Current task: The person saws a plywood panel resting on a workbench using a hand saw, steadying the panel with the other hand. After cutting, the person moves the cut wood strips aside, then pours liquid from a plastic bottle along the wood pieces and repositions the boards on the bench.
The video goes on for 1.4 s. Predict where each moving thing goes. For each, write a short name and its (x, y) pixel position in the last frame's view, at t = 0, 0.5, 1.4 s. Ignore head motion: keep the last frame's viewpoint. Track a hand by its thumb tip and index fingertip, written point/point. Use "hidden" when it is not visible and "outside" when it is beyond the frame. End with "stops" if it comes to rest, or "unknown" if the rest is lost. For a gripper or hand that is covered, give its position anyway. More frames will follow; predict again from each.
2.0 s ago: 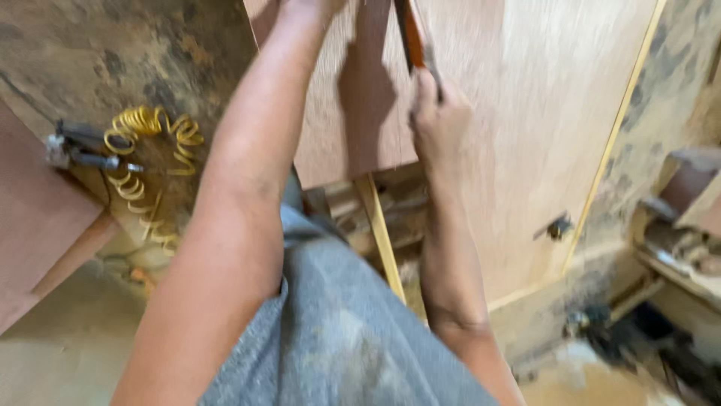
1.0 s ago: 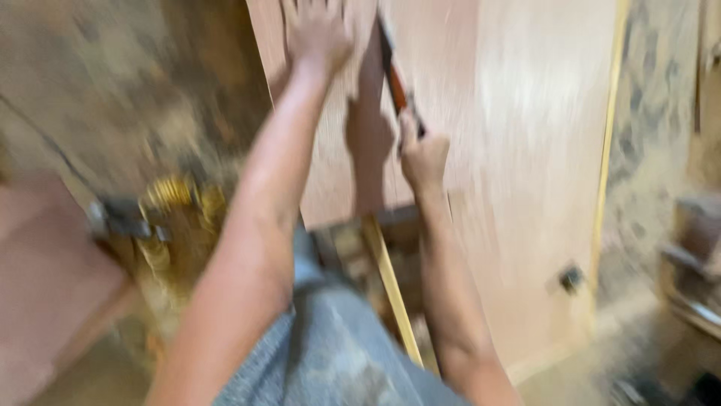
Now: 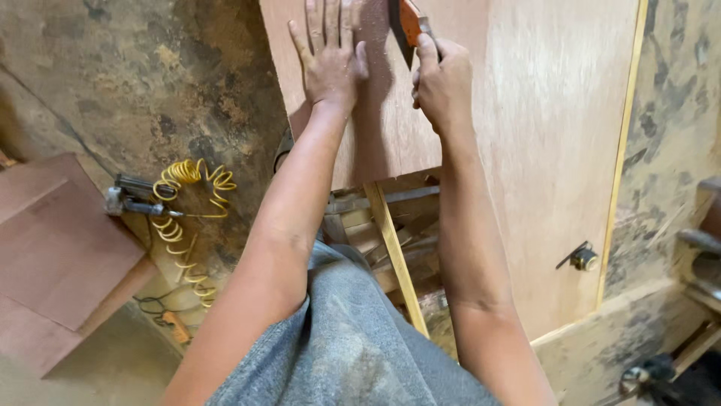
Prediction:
long plywood strip: (338, 79) outside outside
left hand: (364, 37)/outside (372, 19)/outside outside/(266, 19)
right hand: (423, 43)/(414, 67) (416, 73)/(412, 68) (410, 63)/(404, 83)

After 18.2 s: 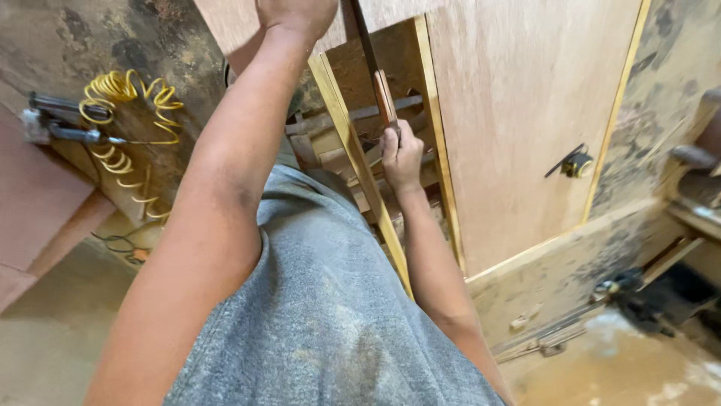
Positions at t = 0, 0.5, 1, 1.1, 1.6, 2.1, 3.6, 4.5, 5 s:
hand saw with orange and black handle: (377, 73) (414, 141) (382, 116) (408, 170) (517, 193) (499, 104) (468, 124) stops
long plywood strip: hidden (237, 16) outside outside outside outside outside (275, 174) (295, 249)
right hand: (389, 120)/(386, 126) (445, 207)/(437, 217) (412, 163)/(413, 173) (435, 215)/(433, 220) (508, 256)/(499, 255) (454, 149)/(466, 152) (358, 268)/(347, 275) (260, 233)/(266, 212) (292, 261)/(297, 256)

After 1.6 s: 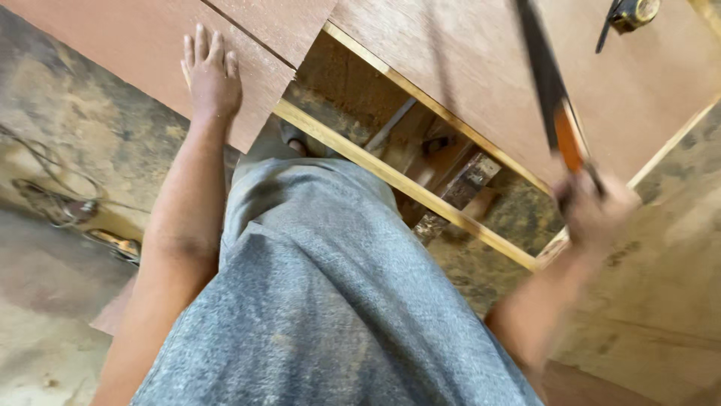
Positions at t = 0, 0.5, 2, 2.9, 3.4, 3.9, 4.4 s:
hand saw with orange and black handle: (552, 96) (478, 27) (462, 67) stops
long plywood strip: (141, 45) (74, 22) (170, 45) (310, 246) (364, 305) (437, 399) outside
left hand: (235, 56)/(221, 32) (238, 77)/(222, 50) (30, 79)/(74, 84) (280, 204)/(284, 204) (290, 257)/(335, 261) (373, 303)/(389, 300) (465, 394)/(468, 383)
right hand: (574, 171)/(566, 176) (453, 100)/(468, 94) (425, 260)/(421, 271) (327, 262)/(328, 244) (374, 278)/(380, 272) (388, 351)/(394, 332) (393, 386)/(403, 368)

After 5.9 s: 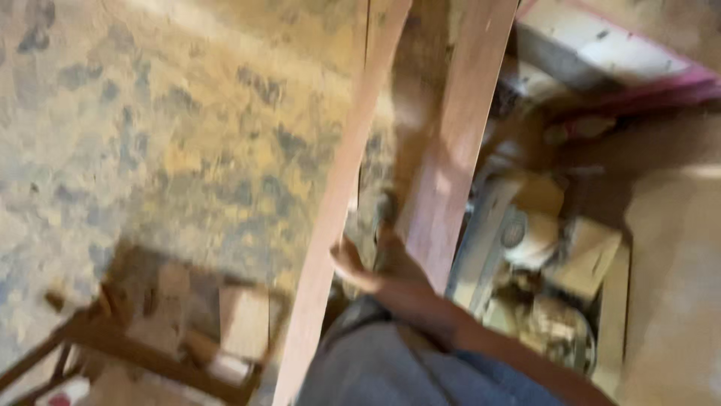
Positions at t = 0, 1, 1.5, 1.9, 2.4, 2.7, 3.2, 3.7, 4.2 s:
long plywood strip: (344, 180) (452, 101) (431, 144) (432, 100) hidden hidden hidden hidden hidden
left hand: (312, 316)/(290, 287) (444, 131)/(432, 101) (299, 307)/(297, 283) (317, 354)/(310, 337) outside outside outside outside outside
right hand: (327, 242)/(331, 229) (419, 184)/(416, 189) (429, 201)/(432, 207) (349, 252)/(359, 251) (211, 300)/(217, 289) outside outside outside outside

